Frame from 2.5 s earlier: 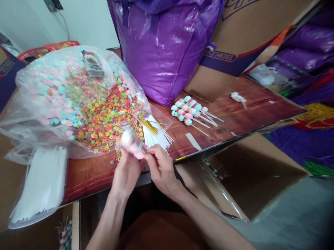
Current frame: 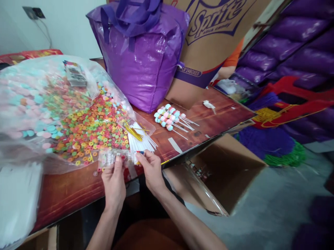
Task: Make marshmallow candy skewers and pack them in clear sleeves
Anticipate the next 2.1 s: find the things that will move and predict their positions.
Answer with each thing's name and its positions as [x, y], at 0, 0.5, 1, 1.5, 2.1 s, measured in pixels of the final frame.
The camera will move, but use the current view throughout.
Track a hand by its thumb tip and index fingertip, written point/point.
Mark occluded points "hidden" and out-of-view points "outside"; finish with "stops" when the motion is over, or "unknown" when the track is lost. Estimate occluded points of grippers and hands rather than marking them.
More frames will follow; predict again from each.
clear plastic sleeve: [119, 158] [125, 154] [125, 150] [116, 151] [113, 155]
pastel marshmallow skewer: [167, 126] [167, 126] [166, 123] [166, 125] [144, 157]
left hand: [121, 156]/[122, 158] [122, 153]/[117, 157] [115, 147]/[113, 150] [106, 147]/[109, 153] [103, 151]/[105, 155]
right hand: [136, 154]/[141, 164] [143, 150]/[151, 163] [168, 123]/[167, 127] [173, 132]/[170, 133] [160, 159]/[158, 163]

